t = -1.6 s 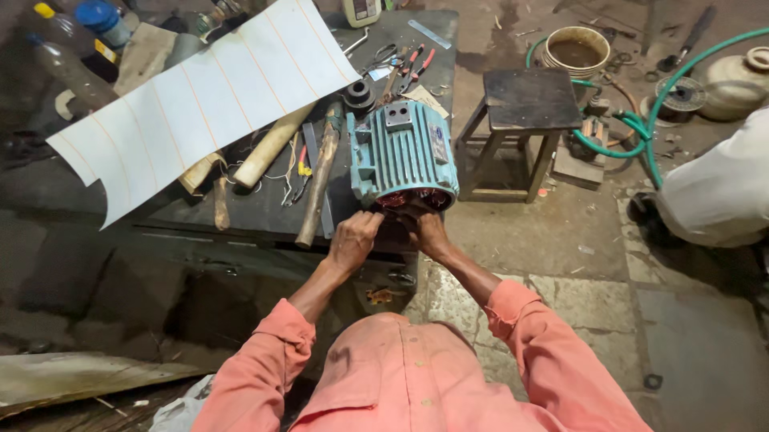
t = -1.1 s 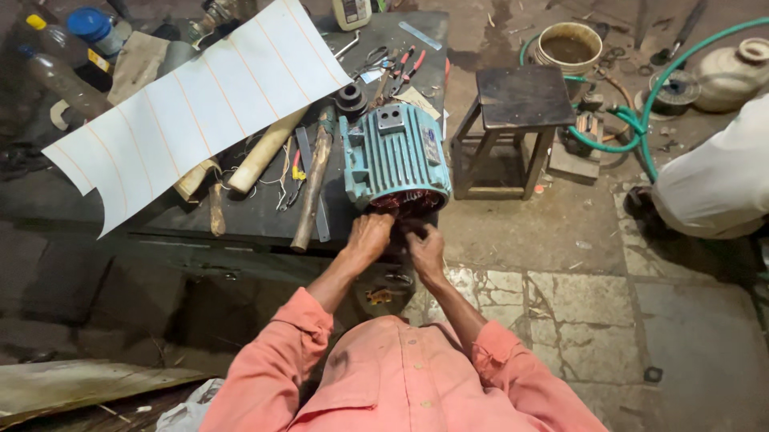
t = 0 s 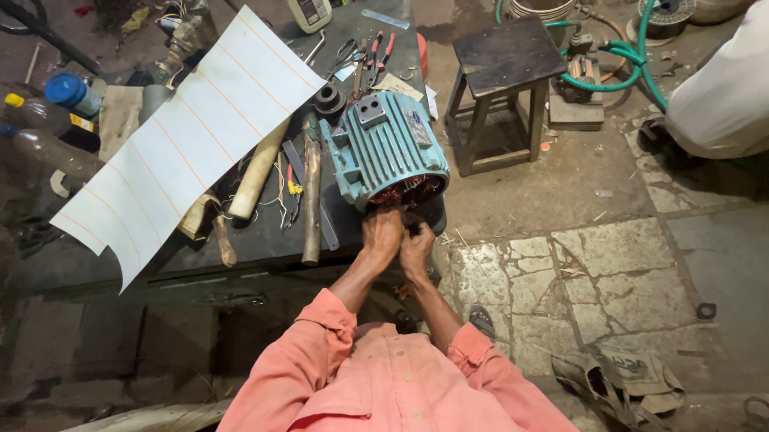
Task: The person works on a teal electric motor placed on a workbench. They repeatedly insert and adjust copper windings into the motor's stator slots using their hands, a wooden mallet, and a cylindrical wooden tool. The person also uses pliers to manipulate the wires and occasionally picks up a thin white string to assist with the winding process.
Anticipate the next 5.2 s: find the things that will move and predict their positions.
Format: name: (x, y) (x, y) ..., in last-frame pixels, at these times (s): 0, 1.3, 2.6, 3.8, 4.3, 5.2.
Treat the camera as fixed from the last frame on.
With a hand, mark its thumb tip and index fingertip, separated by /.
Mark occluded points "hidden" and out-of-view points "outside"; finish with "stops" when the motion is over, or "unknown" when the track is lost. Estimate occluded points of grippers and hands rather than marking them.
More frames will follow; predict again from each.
left hand: (395, 214)/(397, 202) (399, 215)/(402, 194) (388, 217)/(387, 219) (374, 205)/(356, 192) (370, 208)/(359, 199) (362, 218)/(333, 195)
right hand: (405, 227)/(407, 216) (399, 233)/(397, 221) (399, 225)/(393, 228) (396, 233)/(391, 214) (398, 233)/(395, 221) (386, 224)/(389, 221)

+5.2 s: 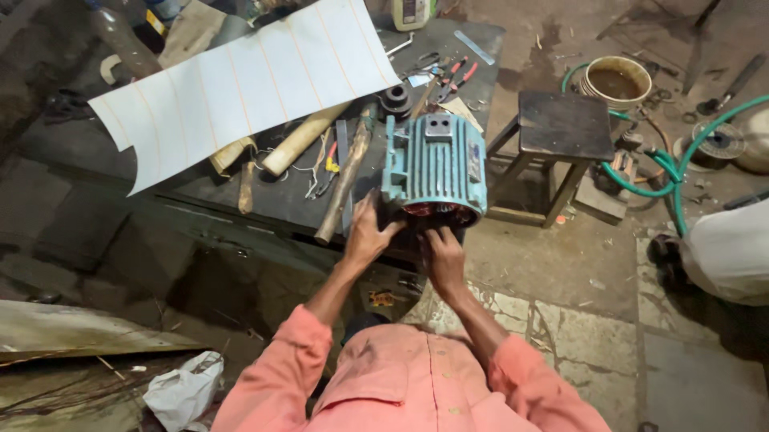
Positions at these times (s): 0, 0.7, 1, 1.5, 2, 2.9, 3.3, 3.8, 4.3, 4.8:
dark wooden stick with green tip: (347, 172) (343, 159) (354, 183) (351, 195) (323, 290) (441, 327) (434, 319) (431, 329) (379, 325) (383, 340)
cream cylindrical mallet: (305, 137) (305, 137) (318, 133) (330, 131) (386, 283) (681, 286) (526, 309) (481, 281) (543, 291) (445, 311)
left hand: (398, 223)/(381, 192) (341, 196)/(334, 161) (343, 232)/(336, 198) (328, 262)/(322, 245) (329, 338)/(316, 310) (435, 346)/(427, 327) (428, 354)/(425, 328) (432, 346)/(432, 330) (381, 338)/(383, 320) (384, 364)/(386, 341)
right hand: (418, 238)/(422, 236) (330, 199)/(340, 188) (285, 144)/(298, 131) (294, 140)/(311, 120) (411, 360)/(419, 290) (561, 329)/(601, 304) (530, 371)/(557, 323) (513, 334)/(531, 295) (517, 342)/(563, 321) (447, 372)/(473, 333)

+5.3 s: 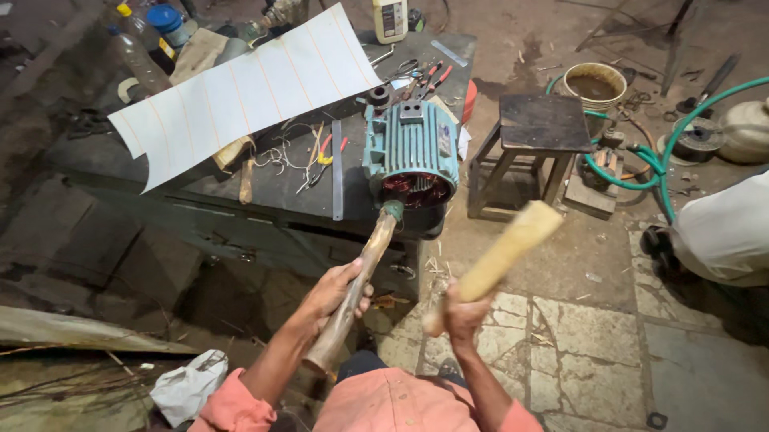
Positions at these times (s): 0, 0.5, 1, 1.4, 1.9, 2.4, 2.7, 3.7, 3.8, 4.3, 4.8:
dark wooden stick with green tip: (358, 281) (367, 304) (393, 286) (396, 297) (373, 284) (399, 290) (399, 295) (349, 271) (342, 275) (366, 279) (359, 281)
cream cylindrical mallet: (495, 264) (480, 299) (549, 240) (454, 280) (540, 264) (492, 262) (449, 250) (526, 266) (528, 276) (451, 285) (412, 273)
left hand: (357, 260)/(370, 271) (368, 302)/(376, 298) (394, 288)/(398, 286) (388, 306)/(397, 300) (366, 287)/(373, 276) (392, 293)/(400, 292) (391, 292)/(400, 296) (347, 274)/(354, 272) (343, 275)/(350, 274) (368, 284)/(375, 277) (357, 259)/(368, 273)
right hand: (446, 282)/(493, 266) (464, 329)/(498, 295) (509, 275)/(536, 263) (466, 322)/(474, 275) (468, 279)/(511, 256) (486, 298)/(518, 264) (465, 287)/(474, 247) (477, 283)/(529, 270) (450, 286)/(497, 264) (434, 315)/(468, 288) (409, 313)/(434, 272)

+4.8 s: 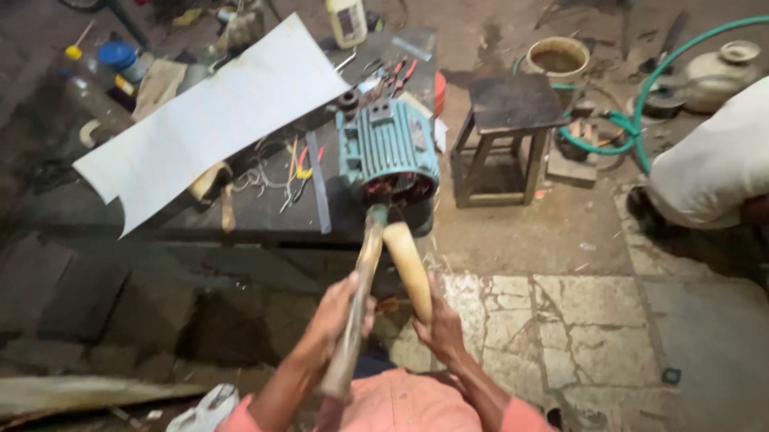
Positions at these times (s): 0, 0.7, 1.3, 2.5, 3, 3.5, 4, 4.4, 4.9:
dark wooden stick with green tip: (361, 292) (288, 196) (286, 188) stops
cream cylindrical mallet: (412, 276) (311, 188) (305, 155) stops
left hand: (355, 273)/(368, 286) (288, 209)/(274, 184) (368, 204)/(380, 184) (389, 201)/(396, 193) (388, 196)/(391, 194) (389, 207)/(387, 206) stops
right hand: (414, 318)/(434, 274) (291, 199)/(310, 162) (402, 205)/(407, 203) (403, 210)/(410, 207) (402, 210)/(404, 206) (408, 204)/(405, 190) (408, 212)/(410, 202) (404, 208)/(407, 210) (417, 209)/(416, 212)

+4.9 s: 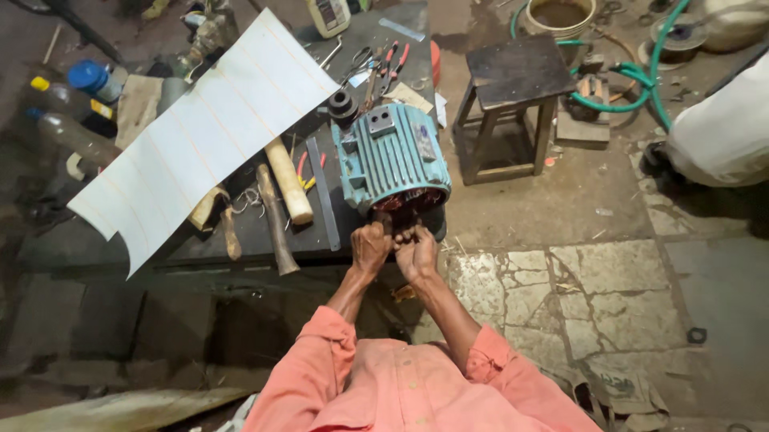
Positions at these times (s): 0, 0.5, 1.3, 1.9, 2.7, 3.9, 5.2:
left hand: (384, 232)/(380, 234) (387, 231)/(382, 235) (367, 211)/(344, 187) (382, 216)/(368, 204) (383, 218)/(355, 199) (380, 214)/(366, 203) (369, 224)/(354, 214)
right hand: (416, 227)/(415, 231) (420, 226)/(419, 237) (383, 224)/(389, 221) (406, 229)/(409, 222) (403, 244)/(393, 217) (399, 222)/(399, 218) (394, 215)/(396, 218)

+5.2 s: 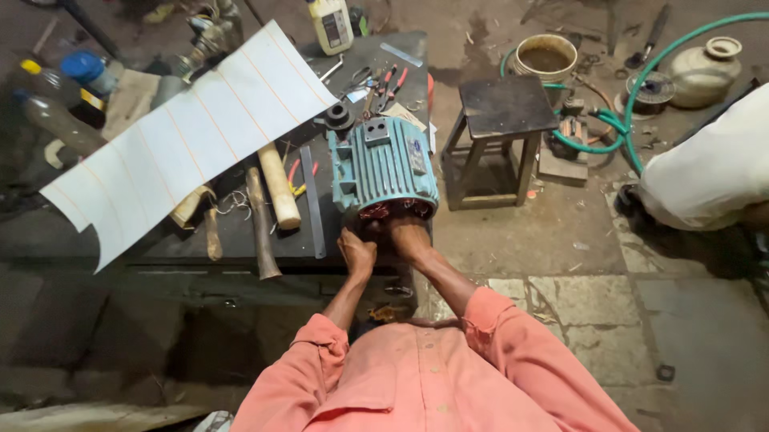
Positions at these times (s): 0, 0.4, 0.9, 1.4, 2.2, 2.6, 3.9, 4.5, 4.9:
left hand: (368, 234)/(354, 223) (368, 253)/(372, 238) (383, 237)/(386, 237) (385, 237)/(384, 241) (385, 238)/(384, 242) (387, 241)/(386, 242) (397, 245)/(398, 246) (384, 244)/(383, 240) (388, 243)/(383, 235)
right hand: (393, 227)/(394, 231) (426, 274)/(431, 245) (399, 244)/(404, 243) (421, 229)/(416, 239) (422, 236)/(410, 250) (421, 242)/(406, 251) (414, 246)/(418, 242) (406, 241)/(414, 246) (408, 243)/(414, 245)

